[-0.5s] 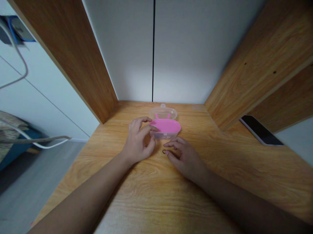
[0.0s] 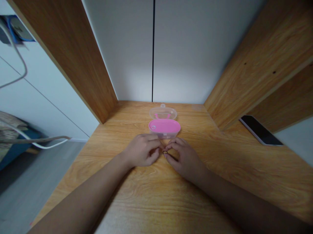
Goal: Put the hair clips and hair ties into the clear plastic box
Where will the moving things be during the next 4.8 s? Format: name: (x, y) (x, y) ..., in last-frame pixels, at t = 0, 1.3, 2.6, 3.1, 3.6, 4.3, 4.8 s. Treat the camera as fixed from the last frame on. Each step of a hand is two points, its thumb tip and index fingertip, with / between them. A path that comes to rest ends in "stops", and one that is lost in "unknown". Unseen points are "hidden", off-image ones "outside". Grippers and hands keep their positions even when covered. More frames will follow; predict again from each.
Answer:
small black hair tie: (165, 152) (165, 148) (164, 147) (164, 145) (164, 145) (163, 140) (163, 138)
small black hair tie: (165, 152) (165, 148) (165, 147) (165, 146) (165, 146) (173, 138) (173, 137)
left hand: (157, 150)/(163, 152) (161, 151)/(161, 152) (161, 150)/(161, 150) (161, 149)/(161, 149) (162, 149)/(161, 149) (160, 141)/(162, 140) (162, 139)/(162, 141)
right hand: (167, 154)/(165, 153) (168, 150)/(164, 150) (168, 149)/(166, 151) (168, 151)/(166, 153) (168, 151)/(166, 153) (174, 140)/(174, 144) (174, 140)/(174, 145)

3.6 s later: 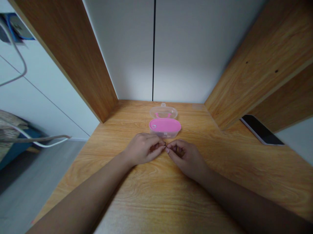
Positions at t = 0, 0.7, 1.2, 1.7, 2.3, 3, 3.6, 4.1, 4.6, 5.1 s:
small black hair tie: (165, 144) (163, 139) (163, 137) (163, 137) (165, 140) (168, 144) stops
small black hair tie: (165, 146) (174, 137) (174, 137) (173, 137) (169, 142) stops
left hand: (162, 148)/(162, 148) (160, 140)/(162, 139) (163, 138)/(163, 140) (162, 138)/(161, 141) (163, 141)/(164, 142) (166, 147)/(166, 148) (165, 146)/(164, 147) (166, 146)/(165, 147) stops
right hand: (168, 151)/(167, 152) (174, 139)/(174, 143) (175, 139)/(175, 145) (174, 139)/(175, 145) (171, 145)/(171, 150) (170, 146)/(167, 149) stops

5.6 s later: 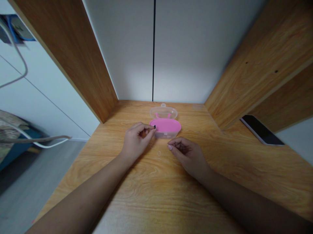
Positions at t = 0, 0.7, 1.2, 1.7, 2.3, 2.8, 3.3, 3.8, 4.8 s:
small black hair tie: (155, 127) (161, 130) stops
small black hair tie: (155, 127) (161, 130) stops
left hand: (155, 130)/(154, 131) (158, 134)/(160, 130) (158, 136)/(163, 127) (158, 137)/(162, 130) (157, 136)/(158, 129) (152, 142)/(155, 143) (153, 145)/(157, 145) (149, 148)/(152, 150) (153, 149)/(160, 151)
right hand: (169, 146)/(168, 147) (169, 147)/(168, 147) (169, 147)/(168, 148) (169, 147)/(168, 147) (169, 147)/(168, 147) (168, 151)/(165, 151) stops

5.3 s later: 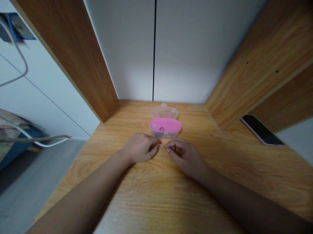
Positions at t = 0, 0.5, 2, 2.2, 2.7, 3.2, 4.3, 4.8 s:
small pale pink hair tie: (159, 146) (159, 147) (164, 149) (164, 148) (164, 148) (165, 147) (164, 142) (159, 131)
small pale pink hair tie: hidden hidden (164, 149) (164, 148) (164, 148) (165, 147) (164, 142) (159, 131)
left hand: (156, 147)/(160, 146) (156, 148)/(157, 148) (163, 151)/(162, 149) (163, 151)/(161, 151) (161, 151)/(163, 150) (162, 150)/(163, 149) (162, 145)/(160, 146) (157, 135)/(157, 134)

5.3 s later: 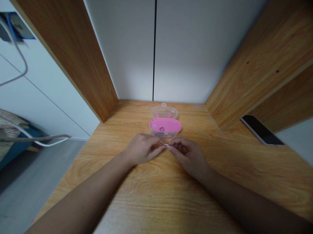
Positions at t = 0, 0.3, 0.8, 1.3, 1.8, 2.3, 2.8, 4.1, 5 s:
small pale pink hair tie: (166, 145) (166, 146) (167, 147) (166, 146) (161, 135) (161, 134) (161, 135) (167, 143) (166, 144)
small pale pink hair tie: (167, 145) (167, 146) (168, 146) (172, 141) (174, 136) (174, 136) (174, 136) (167, 143) (167, 144)
left hand: (164, 148)/(162, 147) (164, 149)/(160, 149) (166, 151)/(161, 151) (165, 149)/(163, 149) (159, 139)/(158, 138) (158, 138)/(158, 138) (159, 139)/(159, 138) (164, 147)/(163, 146) (164, 147)/(160, 148)
right hand: (168, 147)/(168, 148) (169, 147)/(168, 149) (171, 148)/(168, 150) (173, 143)/(172, 146) (175, 138)/(176, 142) (176, 137)/(176, 142) (176, 138)/(176, 142) (170, 145)/(168, 148) (168, 146)/(167, 147)

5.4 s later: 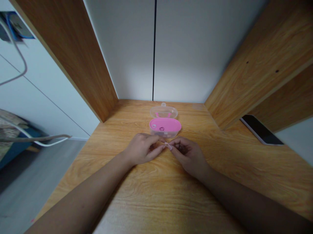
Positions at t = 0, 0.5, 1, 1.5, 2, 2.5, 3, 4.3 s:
small pale pink hair tie: (167, 144) (166, 144) (167, 144) (178, 129) (178, 128) (175, 129) stops
small pale pink hair tie: (167, 144) (166, 144) (167, 144) (178, 129) (178, 128) (175, 129) stops
left hand: (164, 147)/(164, 144) (163, 146)/(162, 146) (163, 146)/(164, 144) (159, 141)/(164, 131) (159, 141)/(164, 131) (159, 141)/(165, 131) (158, 141)/(164, 131) (148, 142)/(147, 139)
right hand: (169, 147)/(168, 149) (168, 146)/(167, 146) (169, 145)/(168, 147) (179, 131)/(178, 132) (181, 129)/(179, 129) (178, 133)/(175, 128) (177, 137)/(174, 128) (165, 158)/(159, 154)

